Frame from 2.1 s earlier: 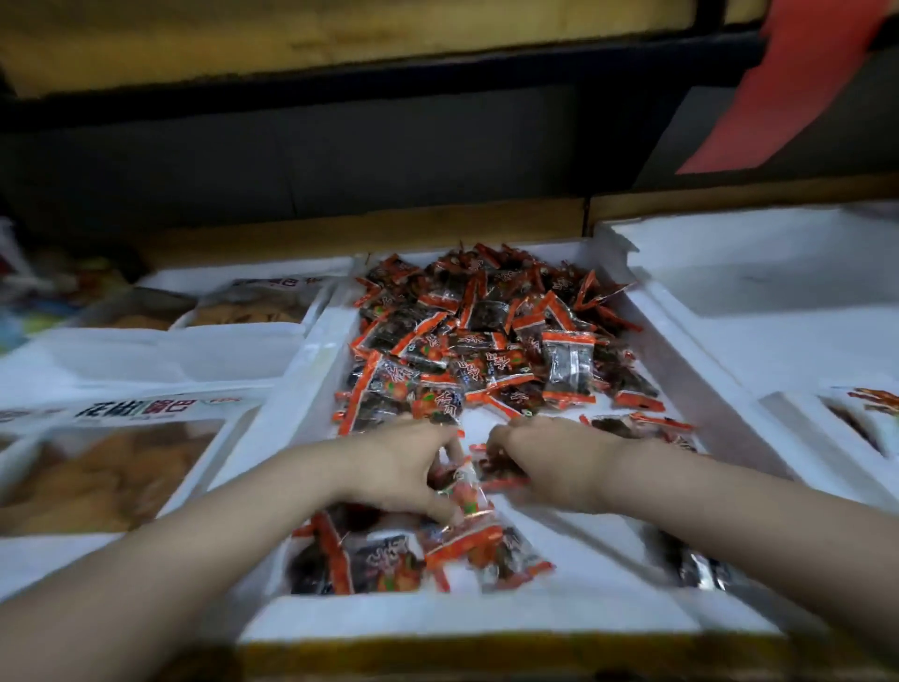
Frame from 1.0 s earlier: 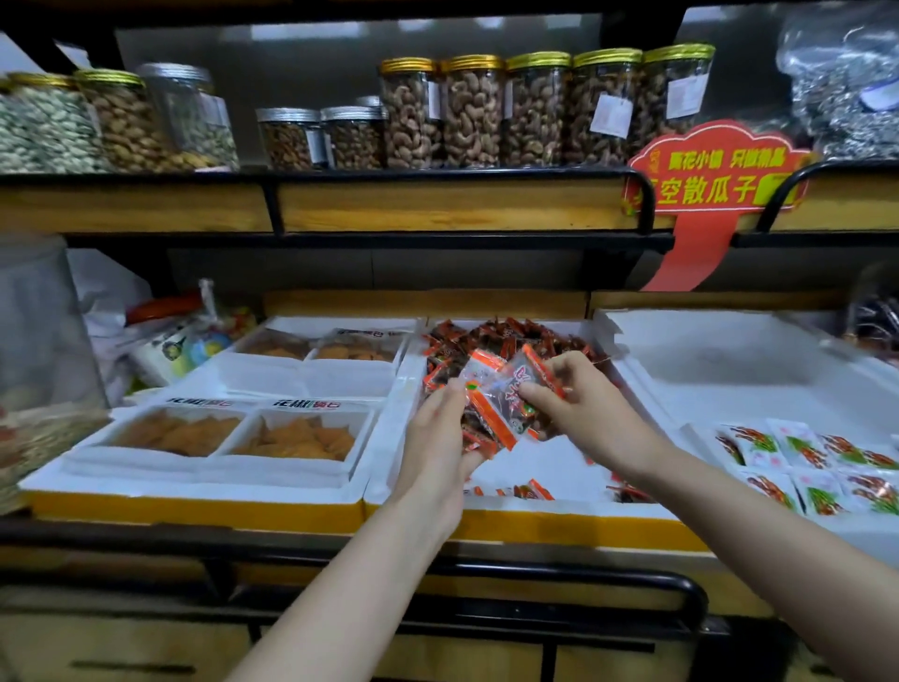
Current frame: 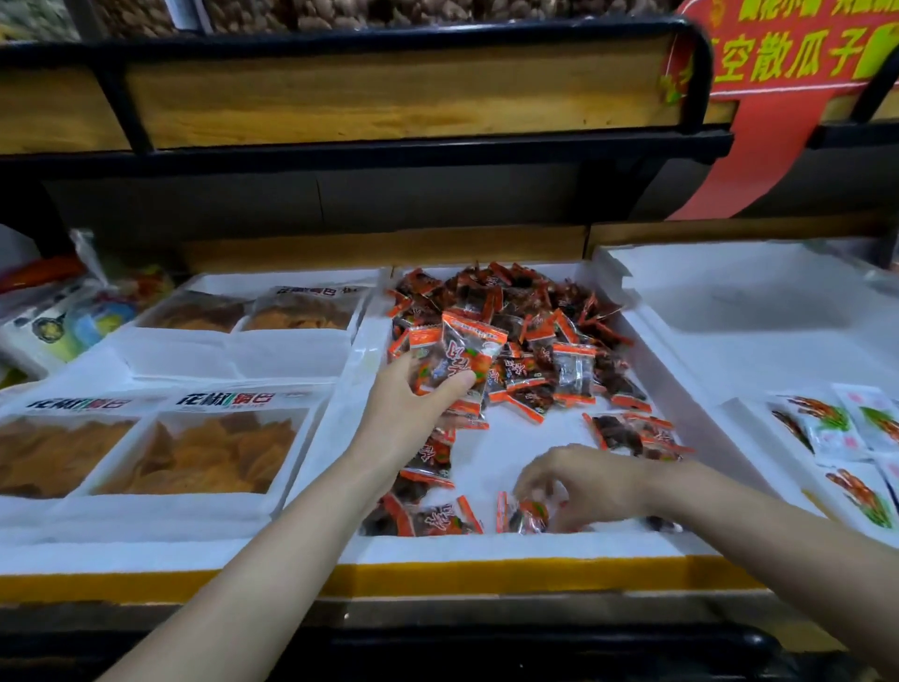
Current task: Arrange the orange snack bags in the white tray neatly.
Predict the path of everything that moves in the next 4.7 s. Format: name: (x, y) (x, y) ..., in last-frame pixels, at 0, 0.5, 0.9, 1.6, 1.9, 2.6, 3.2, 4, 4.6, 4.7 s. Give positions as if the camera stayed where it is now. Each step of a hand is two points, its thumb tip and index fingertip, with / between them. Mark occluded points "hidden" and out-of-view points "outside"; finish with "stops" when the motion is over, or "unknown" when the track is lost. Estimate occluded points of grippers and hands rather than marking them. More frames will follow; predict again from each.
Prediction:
bunch of orange snack bags: (447, 368) (427, 373) (425, 372) (396, 347) (393, 350) (423, 363) (382, 327) stops
orange snack bag: (525, 515) (492, 402) (470, 392) (402, 328) (398, 336) hidden hidden hidden hidden hidden
orange snack bag: (430, 457) (430, 457) (430, 457) (427, 454) (433, 444) (452, 378) (406, 332) stops
orange snack bag: hidden hidden hidden hidden hidden hidden (418, 413) (418, 413) (434, 401) (452, 409)
orange snack bag: hidden (403, 483) (403, 483) (403, 483) (403, 483) (403, 483) (402, 482) (392, 466) stops
left hand: (472, 368)/(467, 358) (444, 375)/(438, 370) (465, 354)/(498, 362) (411, 345)/(409, 348) (408, 353)/(405, 359) (458, 370)/(457, 360) (418, 349)/(401, 340) (424, 353)/(407, 339) (420, 350)/(401, 338) (420, 350)/(399, 336)
right hand: (533, 524)/(510, 508) (495, 381)/(492, 384) (456, 359)/(477, 346) (415, 475)/(407, 420) (425, 476)/(441, 440) (443, 384)/(459, 369) (404, 501)/(380, 461) (401, 472)/(385, 454) (435, 408)/(437, 387) (460, 391)/(460, 381)

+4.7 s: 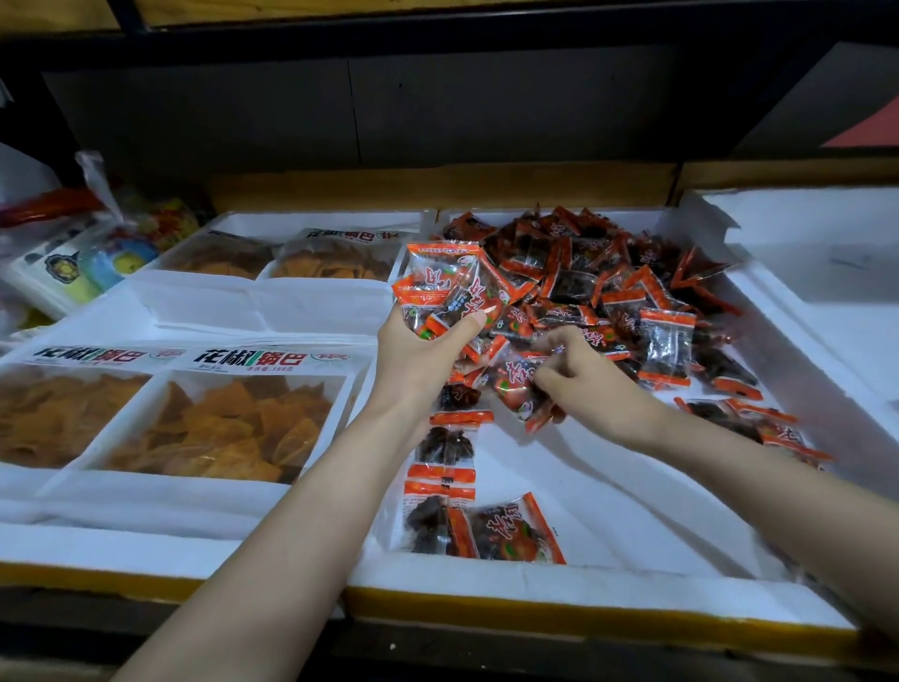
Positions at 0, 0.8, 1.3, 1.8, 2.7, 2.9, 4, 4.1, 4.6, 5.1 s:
bunch of orange snack bags: (442, 285) (453, 287) (454, 282) (460, 285) (461, 288) (462, 288) (492, 313) (482, 307) (476, 315) (495, 339)
orange snack bag: (480, 293) (482, 303) (486, 299) (490, 306) (494, 309) (496, 310) (540, 338) (554, 338) (570, 456) (558, 448)
orange snack bag: (506, 533) (506, 533) (499, 527) (546, 522) (512, 523) (518, 527) stops
orange snack bag: (523, 387) (508, 456) (502, 450) stops
left hand: (483, 310)/(457, 291) (492, 320)/(467, 298) (493, 315)/(467, 293) (498, 318)/(472, 292) (500, 320)/(472, 294) (501, 320)/(472, 294) (526, 331)/(513, 318) (511, 320)/(504, 313) (497, 328)/(494, 323) (525, 352)/(513, 342)
right hand: (529, 363)/(528, 350) (508, 479)/(484, 425) (496, 537)/(455, 479) (558, 524)/(497, 510) (503, 538)/(510, 468) (524, 519)/(521, 439) (566, 320)/(561, 338) (581, 321)/(579, 336) (558, 452)/(555, 409) (553, 429)/(552, 359)

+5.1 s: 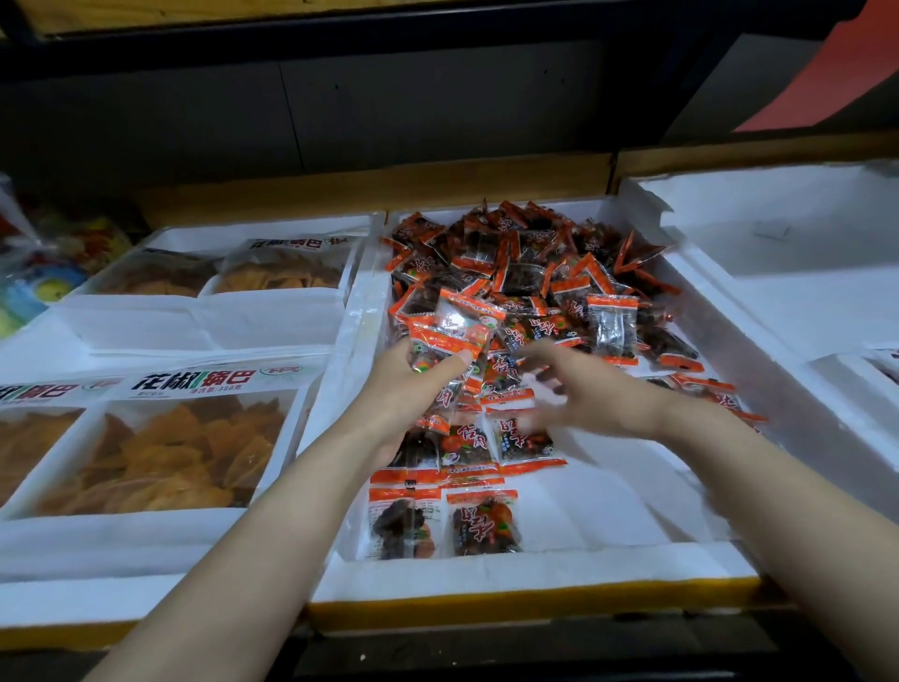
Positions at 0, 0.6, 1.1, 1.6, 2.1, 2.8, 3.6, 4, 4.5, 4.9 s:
bunch of orange snack bags: (447, 337) (434, 350) (438, 355) (490, 420) (518, 354) (569, 386) (584, 422) (575, 427) (584, 435) (584, 435)
orange snack bag: (468, 319) (538, 406) (556, 516) stops
orange snack bag: hidden hidden hidden (516, 364) (617, 468) (632, 507) stops
left hand: (476, 347)/(465, 338) (468, 351)/(460, 348) (470, 354)/(466, 348) (524, 417)/(519, 372) (543, 318)/(521, 331) (578, 343)/(577, 347) (564, 459)/(550, 404) (573, 451)/(566, 393) (538, 377)/(531, 327) (537, 336)/(527, 321)
right hand: (511, 420)/(506, 352) (531, 365)/(535, 378) (519, 485)/(522, 479) (507, 366)/(524, 382) (618, 442)/(635, 442) (591, 357)/(571, 347) (578, 418)/(563, 385) (577, 419)/(559, 380) (600, 344)/(625, 281) (613, 308)/(640, 298)

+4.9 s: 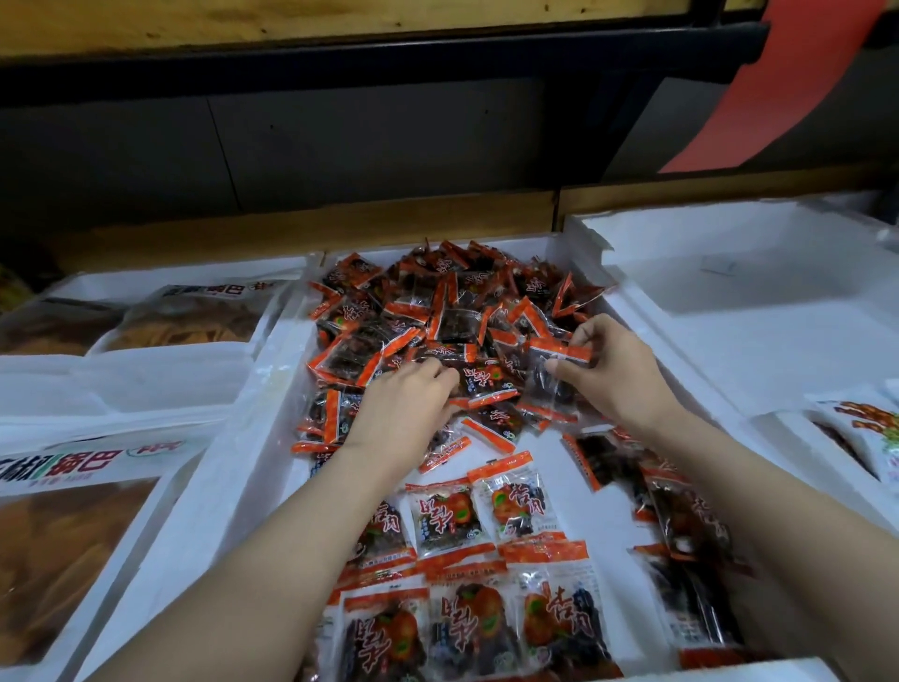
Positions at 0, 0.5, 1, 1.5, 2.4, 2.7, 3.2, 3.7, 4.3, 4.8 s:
bunch of orange snack bags: (553, 380) (521, 338) (489, 373) (518, 401) (544, 435) (540, 433) (528, 423) (544, 406) (551, 421) (532, 402)
orange snack bag: (447, 387) (462, 369) (466, 373) hidden hidden hidden hidden hidden hidden hidden
orange snack bag: (688, 518) (688, 518) (688, 518) (688, 518) (636, 534) (644, 525) (594, 407) (563, 396) (571, 411) (551, 389)
orange snack bag: (691, 605) (691, 605) (691, 605) (691, 605) (691, 605) (691, 605) (691, 605) (691, 605) (639, 601) (646, 601)
orange snack bag: hidden hidden hidden hidden hidden hidden (677, 521) (677, 521) (677, 521) (644, 500)
left hand: (467, 391)/(457, 374) (436, 329)/(437, 361) (477, 334)/(496, 347) (547, 389)/(534, 375) (579, 425)/(545, 398) (567, 431)/(563, 424) (554, 397)/(558, 400) (583, 412)/(561, 392) (590, 423)/(570, 407) (570, 397)/(554, 387)
right hand: (546, 358)/(573, 347) (532, 317)/(543, 312) (481, 410)/(495, 399) (610, 469)/(611, 420) (630, 554)/(622, 455) (623, 555)/(637, 482) (580, 403)/(601, 389) (625, 475)/(632, 449) (631, 599)/(613, 531) (603, 496)/(637, 415)

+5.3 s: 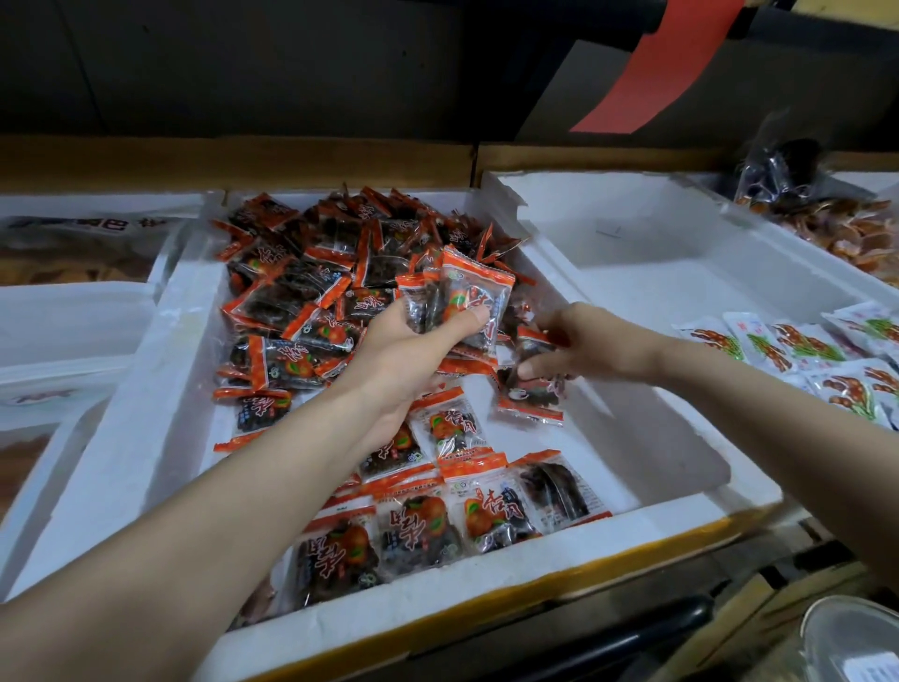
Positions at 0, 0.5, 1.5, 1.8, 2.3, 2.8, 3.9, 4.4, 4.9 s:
bunch of orange snack bags: (457, 309) (453, 302) (456, 310) (456, 309) (393, 266) (401, 270) (436, 298) (442, 305) (444, 306)
orange snack bag: (473, 302) (468, 295) (472, 306) (472, 306) (408, 256) (413, 260) (456, 292) (463, 302) (464, 304)
orange snack bag: (534, 380) (504, 420) stops
orange snack bag: hidden hidden hidden hidden (445, 344) (480, 307) (605, 461) (614, 481) (614, 475)
left hand: (490, 307)/(471, 300) (484, 304)/(463, 297) (491, 315)/(468, 304) (489, 314)/(466, 305) (426, 259)/(401, 255) (431, 261)/(404, 258) (465, 301)/(448, 291) (474, 307)/(454, 296) (476, 311)/(456, 297)
right hand: (511, 372)/(541, 361) (479, 406)/(493, 407) (542, 418)/(518, 368) (545, 411)/(518, 359) (432, 369)/(435, 315) (493, 311)/(469, 287) (594, 440)/(588, 395) (601, 450)/(555, 414) (560, 422)/(523, 385)

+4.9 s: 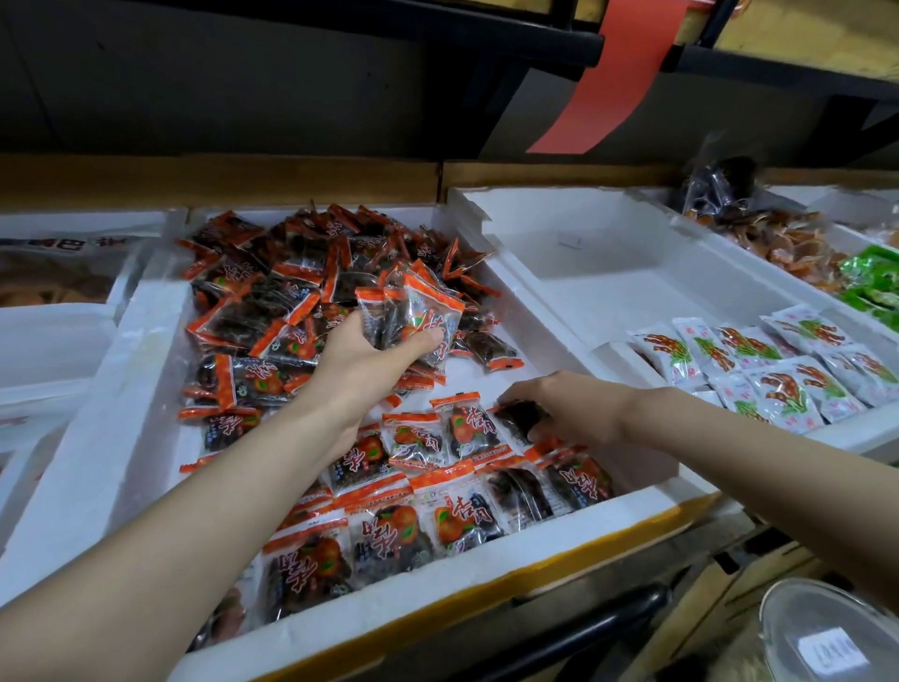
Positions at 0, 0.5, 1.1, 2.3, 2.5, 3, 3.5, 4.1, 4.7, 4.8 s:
bunch of orange snack bags: (412, 321) (408, 321) (408, 338) (5, 377) outside (80, 479) outside (98, 477) (18, 509) outside
orange snack bag: (428, 319) (428, 319) (433, 333) (179, 598) (171, 603) (178, 616) stops
orange snack bag: hidden hidden hidden (31, 389) (1, 429) (127, 515) (295, 525) (250, 553) (275, 408) (306, 439)
left hand: (442, 324)/(422, 311) (442, 322)/(420, 314) (451, 329)/(438, 319) (50, 348)/(51, 323) (26, 381)/(28, 351) (137, 453)/(150, 412) (19, 488)/(22, 437) (203, 497)/(171, 431) (118, 504)/(83, 439) (91, 487)/(57, 432)
right hand: (528, 428)/(492, 394) (473, 412)/(437, 381) (431, 316)/(436, 296) (201, 531)/(191, 521) (187, 545)/(186, 531) (125, 465)/(140, 481) (289, 487)/(308, 492) (177, 489)/(196, 415) (286, 383)/(285, 395) (313, 405)/(319, 411)

